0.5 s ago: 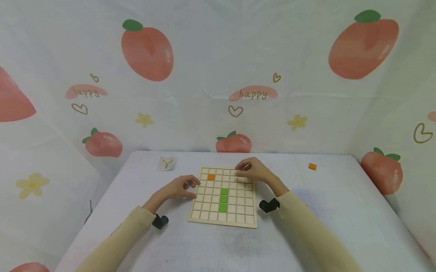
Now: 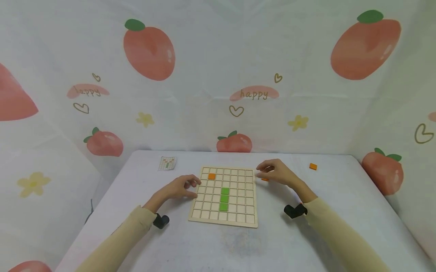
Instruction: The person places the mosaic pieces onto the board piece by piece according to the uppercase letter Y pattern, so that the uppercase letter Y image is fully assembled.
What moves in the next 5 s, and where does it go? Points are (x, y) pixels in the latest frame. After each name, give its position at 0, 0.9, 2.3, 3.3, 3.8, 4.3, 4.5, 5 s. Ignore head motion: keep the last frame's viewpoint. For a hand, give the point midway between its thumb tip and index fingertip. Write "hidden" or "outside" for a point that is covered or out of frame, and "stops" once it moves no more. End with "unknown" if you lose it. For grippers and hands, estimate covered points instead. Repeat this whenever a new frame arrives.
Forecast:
orange square mosaic tile: (264, 179) (264, 178) (248, 175) (224, 179) (218, 181) stops
right hand: (256, 174) (261, 180) (244, 177) (220, 183) (214, 183) stops

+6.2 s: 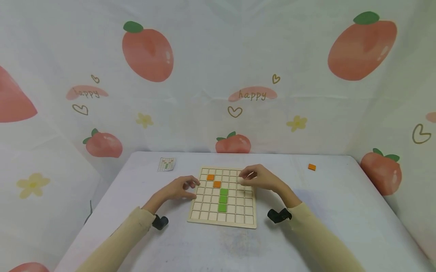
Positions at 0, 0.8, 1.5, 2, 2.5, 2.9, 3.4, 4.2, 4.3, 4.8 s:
orange square mosaic tile: (302, 208) (302, 208) (302, 208) (302, 208) (302, 208) (302, 208) (302, 207) (295, 203) (293, 202) (283, 193)
right hand: (239, 181) (257, 181) (272, 187) (286, 192) (296, 200) (299, 205) (299, 210) (294, 206) (291, 204) (281, 196)

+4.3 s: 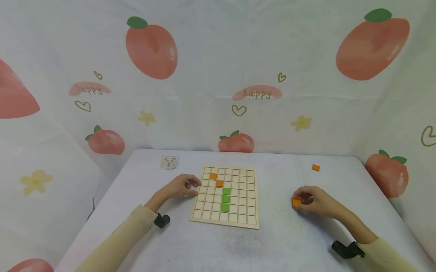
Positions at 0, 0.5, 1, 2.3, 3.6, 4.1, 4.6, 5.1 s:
orange square mosaic tile: (296, 202) (286, 193) (276, 186) (245, 180) (235, 184) stops
right hand: (294, 205) (285, 196) (274, 189) (242, 183) (231, 186) (231, 187) (232, 186) (251, 181)

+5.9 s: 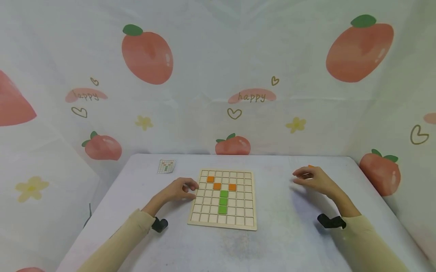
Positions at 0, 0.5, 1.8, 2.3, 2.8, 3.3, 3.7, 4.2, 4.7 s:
orange square mosaic tile: (311, 168) (311, 168) (310, 168) (304, 168) (289, 169) (269, 174) (259, 176) (244, 178) (239, 178)
right hand: (294, 178) (309, 170) (309, 169) (302, 169) (287, 172) (268, 176) (257, 178) (241, 180) (236, 181)

